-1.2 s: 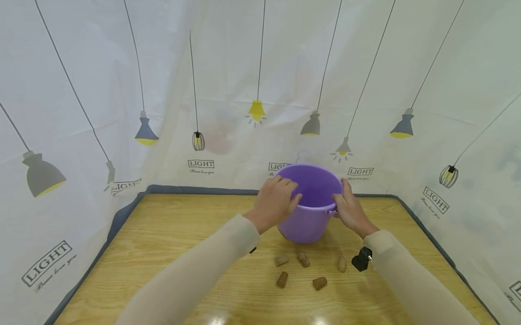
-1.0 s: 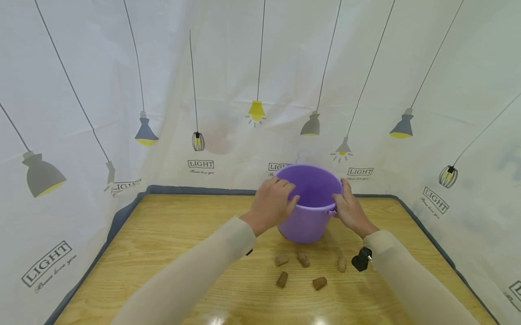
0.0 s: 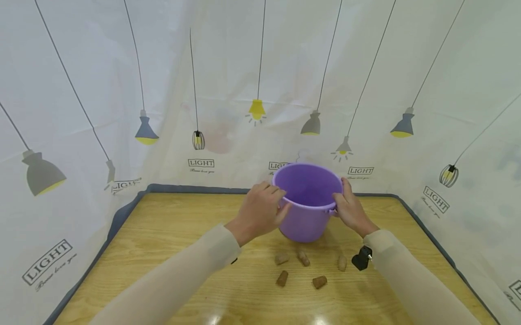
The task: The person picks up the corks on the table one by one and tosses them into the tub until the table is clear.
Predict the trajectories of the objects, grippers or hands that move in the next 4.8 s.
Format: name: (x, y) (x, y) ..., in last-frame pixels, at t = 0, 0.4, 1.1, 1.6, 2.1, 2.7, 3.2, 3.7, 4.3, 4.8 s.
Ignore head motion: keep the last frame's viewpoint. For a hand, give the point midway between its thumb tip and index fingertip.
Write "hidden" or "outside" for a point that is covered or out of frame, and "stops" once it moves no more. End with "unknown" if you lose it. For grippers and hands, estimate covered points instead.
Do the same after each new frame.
left hand: (286, 199) (282, 207) (276, 215) (276, 220) (276, 225) (277, 230) (278, 234) (279, 241) (278, 251) (278, 253)

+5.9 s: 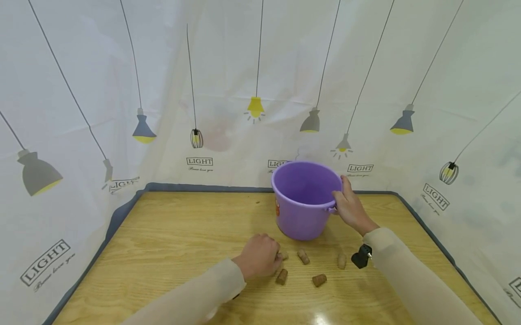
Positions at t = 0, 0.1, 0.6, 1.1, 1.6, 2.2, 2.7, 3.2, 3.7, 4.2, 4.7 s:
light tan cork: (283, 256) (283, 256) (282, 253) (275, 246) (274, 237) (281, 227) (283, 219) (288, 209) (293, 199) (299, 194) (303, 191)
left hand: (275, 254) (275, 254) (277, 250) (277, 245) (276, 237) (282, 228) (281, 221) (285, 211) (288, 202) (294, 196) (298, 193)

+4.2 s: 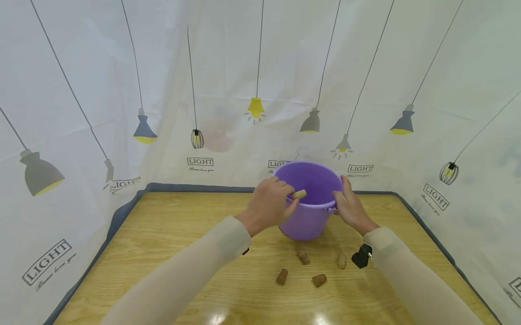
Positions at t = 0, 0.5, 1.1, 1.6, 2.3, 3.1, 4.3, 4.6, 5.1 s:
left hand: (294, 196) (298, 194) (298, 193) (298, 193) (295, 196) (291, 205) (284, 231) (283, 237) (283, 249)

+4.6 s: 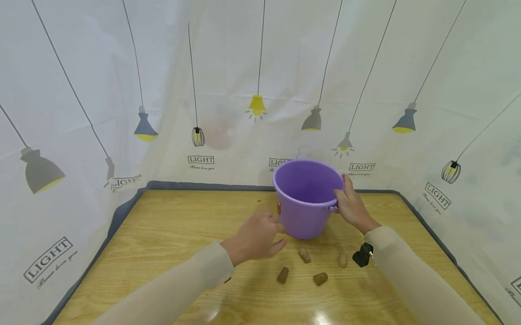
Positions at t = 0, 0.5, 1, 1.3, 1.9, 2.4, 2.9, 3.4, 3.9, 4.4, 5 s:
dark brown cork: (282, 274) (282, 274) (282, 274) (282, 274) (283, 274) (283, 273) (284, 269) (285, 260) (289, 250) (291, 236) (295, 219)
left hand: (284, 236) (284, 248) (286, 262) (284, 266) (282, 272) (280, 272) (281, 268) (285, 261) (288, 252) (292, 236) (296, 219)

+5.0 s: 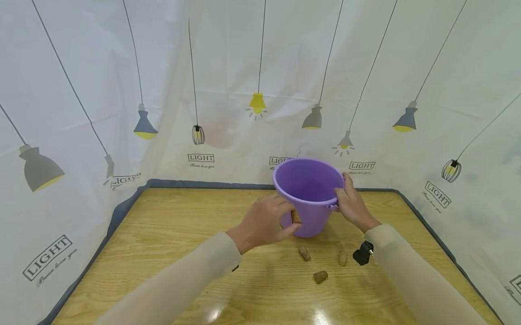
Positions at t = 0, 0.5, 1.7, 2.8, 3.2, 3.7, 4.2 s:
dark brown cork: (296, 218) (300, 207) (304, 187) hidden hidden hidden hidden
left hand: (296, 217) (299, 209) (303, 191) (302, 184) (292, 179) (287, 173) (280, 168)

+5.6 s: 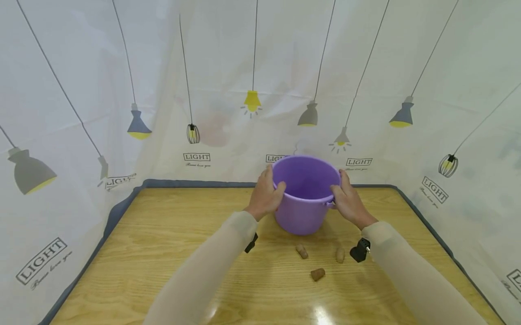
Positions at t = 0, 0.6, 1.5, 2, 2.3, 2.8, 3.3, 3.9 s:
right hand: (333, 174) (333, 175) (336, 174) (338, 179) (340, 184) (340, 197) (336, 206) (332, 221)

